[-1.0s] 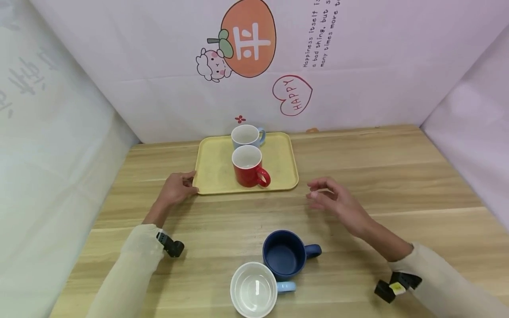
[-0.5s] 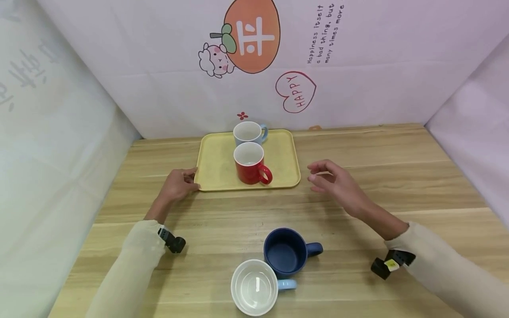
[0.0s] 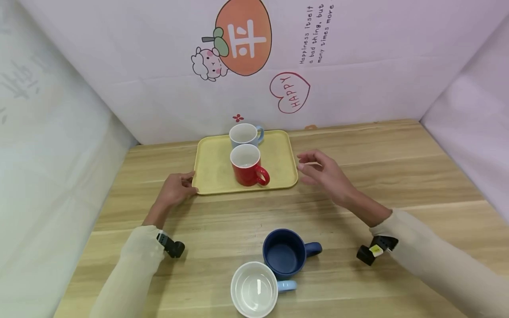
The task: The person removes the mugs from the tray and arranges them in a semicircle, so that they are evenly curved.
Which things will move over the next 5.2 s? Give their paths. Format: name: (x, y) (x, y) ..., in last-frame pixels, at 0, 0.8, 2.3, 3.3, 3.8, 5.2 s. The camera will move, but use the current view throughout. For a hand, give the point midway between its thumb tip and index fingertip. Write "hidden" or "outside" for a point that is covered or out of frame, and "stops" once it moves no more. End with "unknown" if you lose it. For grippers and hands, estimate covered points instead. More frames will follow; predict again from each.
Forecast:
right hand: (303, 161) (292, 157) (267, 169) (265, 175) (272, 168) (273, 163)

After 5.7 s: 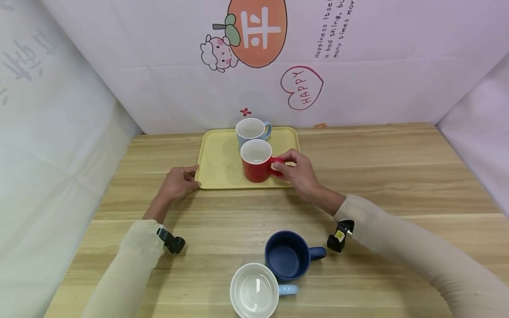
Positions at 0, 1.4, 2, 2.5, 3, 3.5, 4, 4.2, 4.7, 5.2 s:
red mug: (257, 161) (257, 160) (259, 161) (265, 160) (271, 164) (279, 170) (282, 181) (282, 186) (285, 198) (283, 207)
right hand: (280, 161) (281, 162) (284, 162) (292, 162) (299, 166) (308, 172) (311, 183) (313, 187) (315, 199) (312, 208)

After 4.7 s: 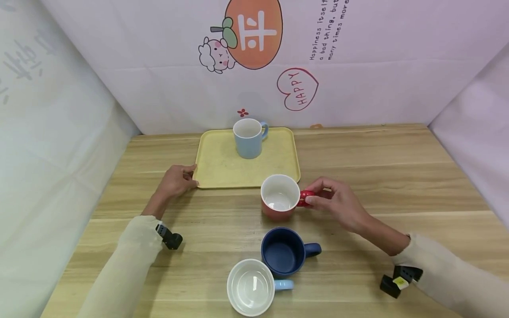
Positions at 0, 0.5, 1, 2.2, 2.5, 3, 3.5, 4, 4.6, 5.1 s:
red mug: (281, 196) (279, 205) (280, 210) stops
right hand: (310, 196) (308, 206) (309, 209) (309, 210) (311, 198) (311, 186) (308, 166) (299, 150) (295, 134) (288, 120)

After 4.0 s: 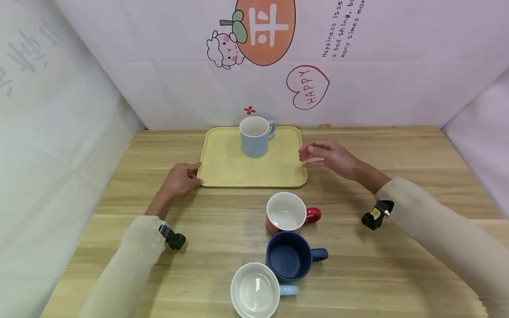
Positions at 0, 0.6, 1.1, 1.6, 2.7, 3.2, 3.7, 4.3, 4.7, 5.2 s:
right hand: (308, 150) (304, 134) (297, 119) (284, 118) (275, 124) (277, 129) (278, 132) (278, 134) stops

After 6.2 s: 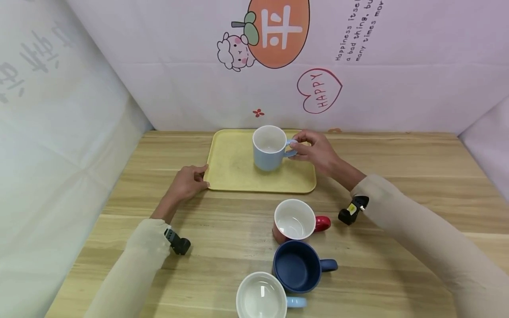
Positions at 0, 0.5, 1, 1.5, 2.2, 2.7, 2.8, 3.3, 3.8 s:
light blue mug: (270, 148) (272, 154) (270, 167) (268, 178) (266, 191) (265, 194) (264, 195) stops
right hand: (296, 144) (299, 150) (298, 162) (296, 173) (293, 183) (294, 187) stops

